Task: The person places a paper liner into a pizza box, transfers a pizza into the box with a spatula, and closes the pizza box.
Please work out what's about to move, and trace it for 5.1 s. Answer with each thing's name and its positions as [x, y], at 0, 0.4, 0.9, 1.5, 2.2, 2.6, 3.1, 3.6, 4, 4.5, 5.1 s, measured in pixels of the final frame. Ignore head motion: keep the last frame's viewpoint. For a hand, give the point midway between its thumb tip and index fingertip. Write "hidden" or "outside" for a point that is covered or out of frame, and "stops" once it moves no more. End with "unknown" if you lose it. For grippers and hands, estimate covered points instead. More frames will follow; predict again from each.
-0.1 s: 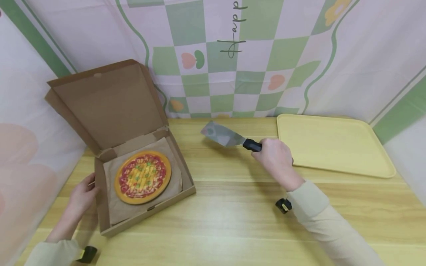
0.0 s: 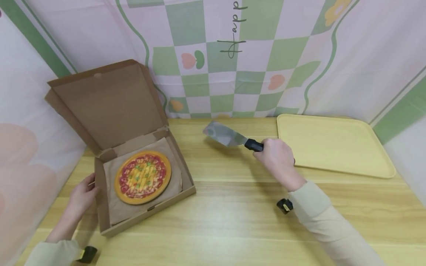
metal spatula with black handle: [247, 143] [255, 142] [263, 142] [275, 141] [288, 141] [297, 142] [309, 144] [319, 146] [330, 147] [337, 148] [338, 149]
right hand: [269, 154] [276, 153] [284, 152] [295, 152] [306, 152] [315, 154] [327, 157] [336, 158] [348, 161] [357, 161] [359, 162]

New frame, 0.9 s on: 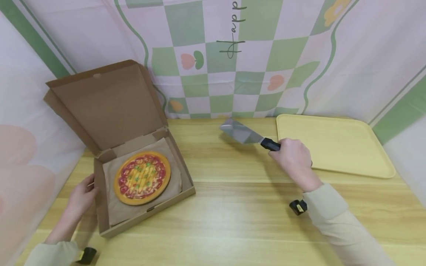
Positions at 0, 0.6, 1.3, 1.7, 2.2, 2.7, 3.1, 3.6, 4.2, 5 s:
metal spatula with black handle: [263, 142] [275, 141] [287, 141] [296, 142] [309, 144] [319, 146] [330, 147] [337, 148] [338, 149] [337, 154]
right hand: [284, 152] [294, 152] [306, 153] [314, 154] [326, 157] [336, 158] [347, 161] [357, 161] [359, 162] [355, 169]

